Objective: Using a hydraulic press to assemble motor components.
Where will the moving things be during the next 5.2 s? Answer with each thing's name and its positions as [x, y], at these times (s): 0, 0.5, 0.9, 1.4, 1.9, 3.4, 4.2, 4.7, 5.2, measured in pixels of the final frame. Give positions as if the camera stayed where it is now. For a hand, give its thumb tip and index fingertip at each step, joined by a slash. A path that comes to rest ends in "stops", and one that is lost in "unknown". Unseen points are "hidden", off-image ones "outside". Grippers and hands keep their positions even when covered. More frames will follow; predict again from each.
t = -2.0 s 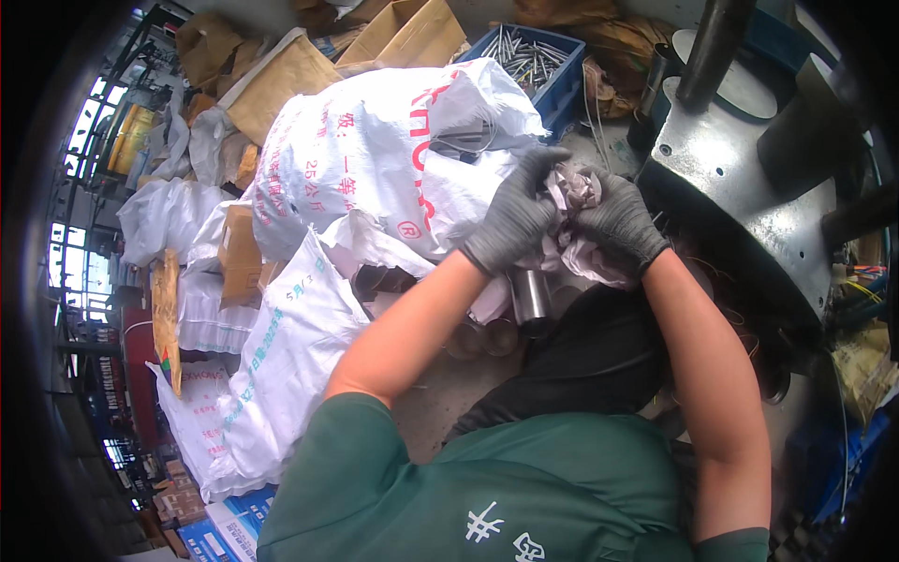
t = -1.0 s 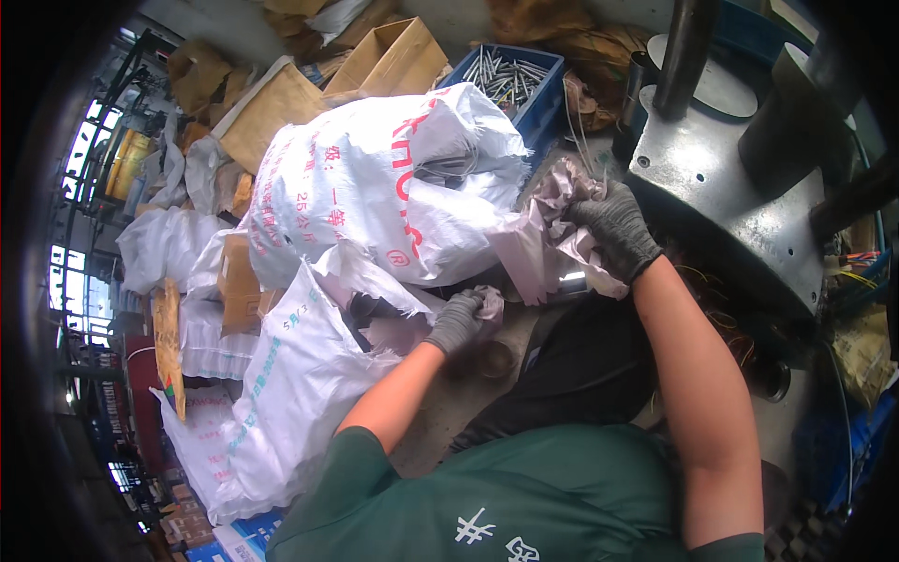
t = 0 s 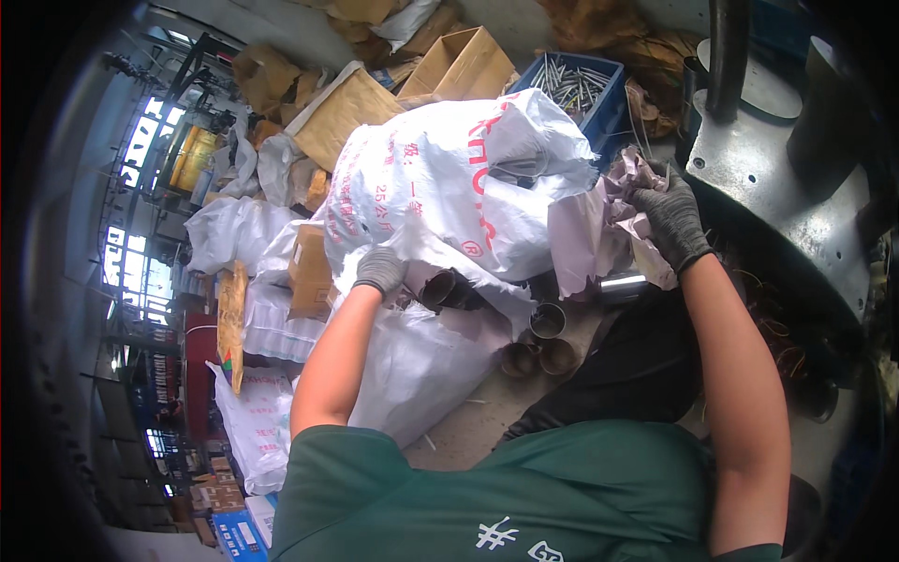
crumpled pinkish wrapping paper wad: [611, 218] [615, 213] [616, 208] [630, 211] [608, 256] [610, 230] [482, 147] [376, 202] hidden
pinkish wrapping paper sheet: hidden [416, 284] [477, 304] [572, 283] [579, 213] hidden hidden hidden hidden
white woven sack with red lettering: [457, 185] [457, 185] [457, 185] [457, 185] [457, 185] [457, 185] [441, 189] [393, 205] [417, 184]
white woven sack with green lettering: [386, 358] [407, 349] [407, 350] [340, 362] stops
left hand: [402, 262]/[390, 264] [411, 266]/[394, 258] [454, 296]/[465, 281] [568, 292]/[561, 279] [574, 208]/[584, 173] [606, 250]/[575, 191] [457, 121]/[452, 108] [338, 202]/[329, 187] [475, 160]/[477, 149]
right hand: [622, 191]/[634, 166] [627, 186]/[635, 171] [625, 180]/[637, 165] [642, 182]/[650, 170] [618, 235]/[598, 199] [610, 221]/[617, 190] [628, 194]/[629, 170] [480, 181]/[515, 151] [505, 140]/[497, 142]

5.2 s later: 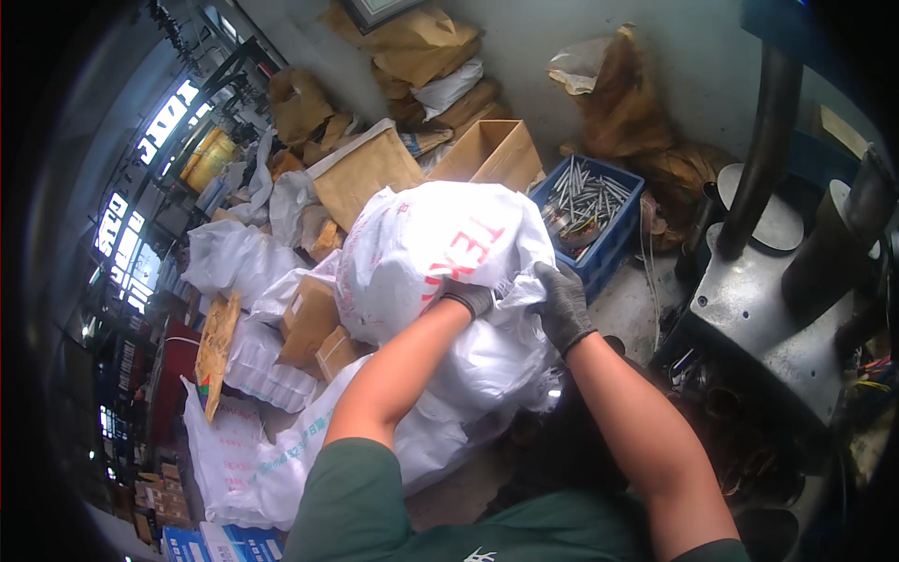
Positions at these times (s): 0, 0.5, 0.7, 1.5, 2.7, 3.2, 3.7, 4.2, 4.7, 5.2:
white woven sack with red lettering: [442, 281] [466, 294] [472, 296] [514, 305] stops
shiny steel motor sleeve: hidden hidden hidden hidden [826, 412] [815, 406] [802, 398] [809, 382] [798, 359] [788, 336]
left hand: [499, 265]/[501, 253] [495, 294]/[495, 294] [520, 313]/[519, 312] [635, 389]/[635, 376] [807, 386]/[803, 363] [812, 410]/[814, 386] [782, 330]/[805, 363] [812, 392]/[809, 388] [793, 350]/[810, 349] [772, 317]/[803, 330]
right hand: [538, 260]/[528, 259] [585, 284]/[589, 271] [634, 292]/[635, 280] [812, 492]/[803, 486] [835, 464]/[814, 426] [812, 453]/[820, 412] [765, 446]/[821, 420] [786, 453]/[838, 425] [809, 467]/[820, 452] unknown

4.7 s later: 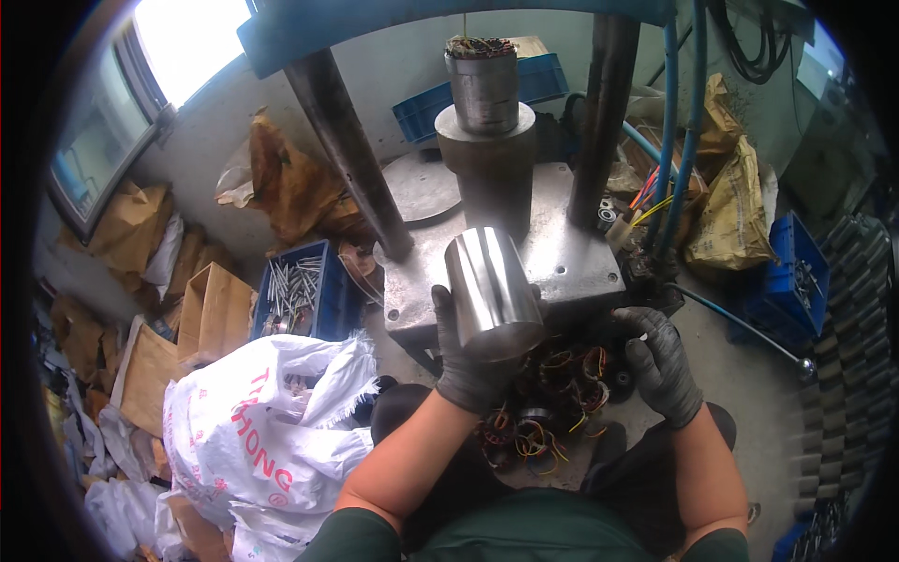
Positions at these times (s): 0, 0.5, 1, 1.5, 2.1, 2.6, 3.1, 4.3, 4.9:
shiny steel motor sleeve: [493, 292] [477, 280] [471, 279] [488, 289] [400, 85] [373, 56] [423, 25] [464, 35] [478, 26]
press lever with ball knob: [747, 327] [747, 327] [738, 270] [726, 260] [719, 253] [707, 259] [721, 270] [727, 300] [709, 343]
left hand: [464, 298]/[512, 267] [444, 281]/[492, 260] [423, 293]/[492, 257] [535, 316]/[502, 255] [444, 112]/[366, 66] [358, 43]/[378, 48] [429, 1]/[398, 17] [492, 71]/[458, 54] [514, 76]/[473, 69]
right hand: [620, 345]/[621, 324] [788, 372]/[795, 349] [805, 252]/[819, 239] [787, 215]/[806, 209] [775, 218]/[786, 208] [770, 215]/[776, 207] [780, 211]/[779, 213] [768, 280]/[767, 265] [719, 429]/[729, 421]

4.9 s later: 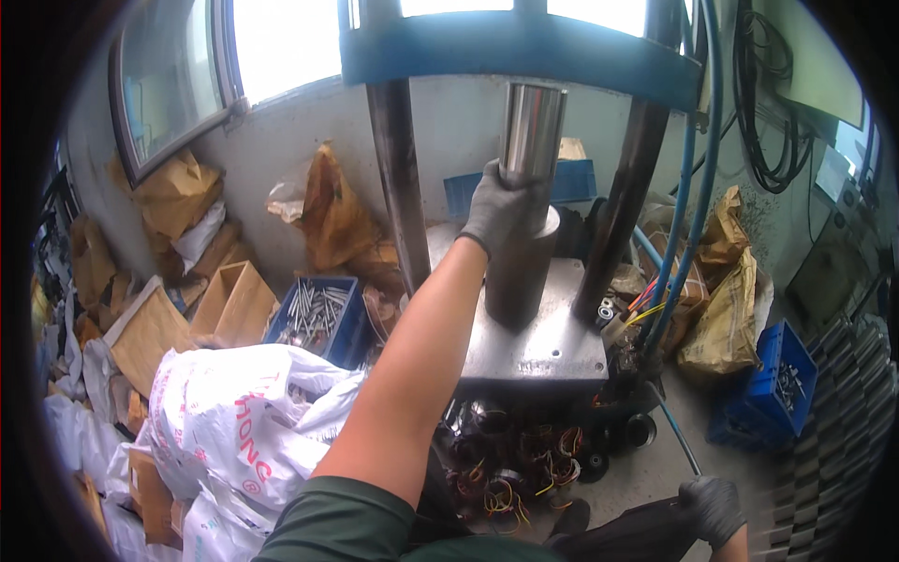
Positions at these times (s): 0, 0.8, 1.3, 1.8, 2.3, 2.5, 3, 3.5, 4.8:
shiny steel motor sleeve: [531, 133] [533, 134] [532, 136] [532, 141] [530, 147] [530, 152] [531, 161] [532, 170] [533, 176]
press lever with ball knob: [677, 433] [675, 431] [706, 372] [675, 434] [675, 433] [675, 433] [678, 437] [676, 434] [680, 429]
left hand: [550, 184]/[519, 169] [549, 187]/[513, 156] [551, 192]/[517, 156] [554, 168]/[538, 154] [539, 182]/[514, 164] [539, 184]/[514, 162] [546, 181]/[516, 160] [550, 187]/[517, 162] [551, 192]/[519, 172]
right hand: [674, 508]/[685, 502] [685, 499]/[686, 495] [743, 329]/[744, 321] [676, 502]/[684, 502] [678, 499]/[684, 498] [681, 500]/[685, 496] [678, 500]/[688, 499] [679, 505]/[682, 496] [696, 496]/[691, 486]

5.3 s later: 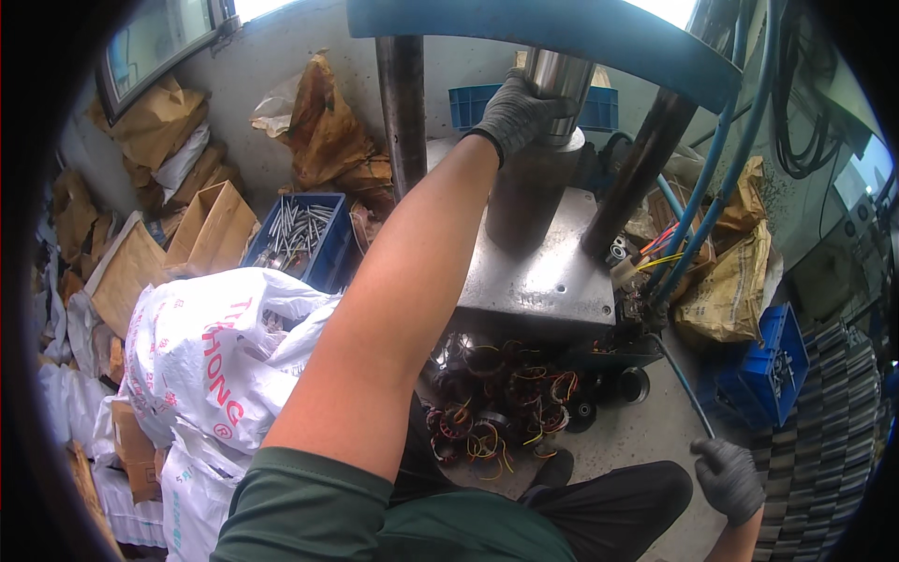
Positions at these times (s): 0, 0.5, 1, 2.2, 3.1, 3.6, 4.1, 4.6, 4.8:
shiny steel motor sleeve: [558, 90] [557, 90] [569, 87] [403, 242] [409, 226] [510, 268] [654, 430] [640, 524] [637, 541]
press lever with ball knob: [688, 391] [710, 373] [721, 397] stops
wound motor stator with lead wires: hidden hidden [568, 113] [400, 242] [404, 226] [514, 262] [658, 430] [645, 525] [644, 542]
short steel spacer tube: [553, 135] [553, 135] [533, 158] [503, 275] [566, 114] [547, 106] stops
left hand: [579, 109]/[541, 87] [576, 112]/[539, 82] [569, 131]/[537, 78] [477, 242]/[480, 243] [482, 243]/[470, 226] [537, 323]/[521, 253] [522, 387]/[534, 371] [468, 385]/[466, 381] [450, 387]/[451, 381]
right hand: [698, 464]/[696, 448] [756, 382]/[758, 367] [761, 240]/[796, 207] [474, 295]/[505, 245] [546, 132]/[577, 108] [568, 269]/[554, 259] [644, 435]/[639, 432] [632, 526]/[627, 529] [633, 540]/[628, 541]

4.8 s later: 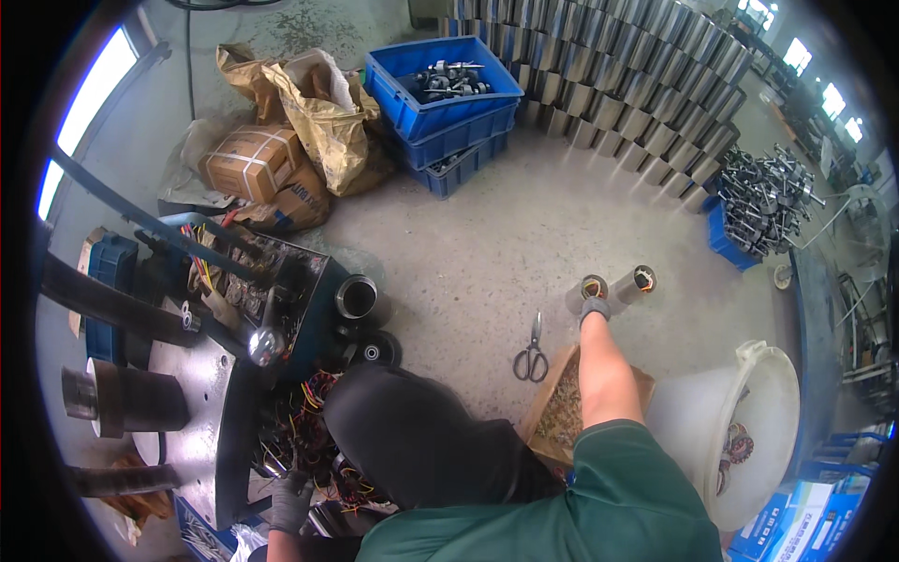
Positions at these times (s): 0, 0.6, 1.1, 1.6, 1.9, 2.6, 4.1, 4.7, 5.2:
shiny steel motor sleeve: [587, 295] [609, 276] [612, 272] hidden hidden hidden hidden hidden hidden
wound motor stator with lead wires: [593, 288] [614, 270] [620, 265] hidden hidden hidden hidden hidden hidden
left hand: [309, 485]/[307, 480] [309, 495]/[302, 482] [310, 473]/[302, 457] [278, 466]/[264, 446] [227, 447]/[220, 438] [206, 440]/[200, 437] [229, 464]/[199, 449] [259, 468]/[226, 458] [241, 460]/[218, 454]
right hand: [586, 296]/[585, 301] [622, 281]/[621, 289] [516, 266]/[521, 257] [271, 458]/[215, 413] [292, 439]/[256, 405] [358, 460]/[334, 448] [204, 420]/[207, 404] [226, 425]/[215, 421] [226, 454]/[216, 431]

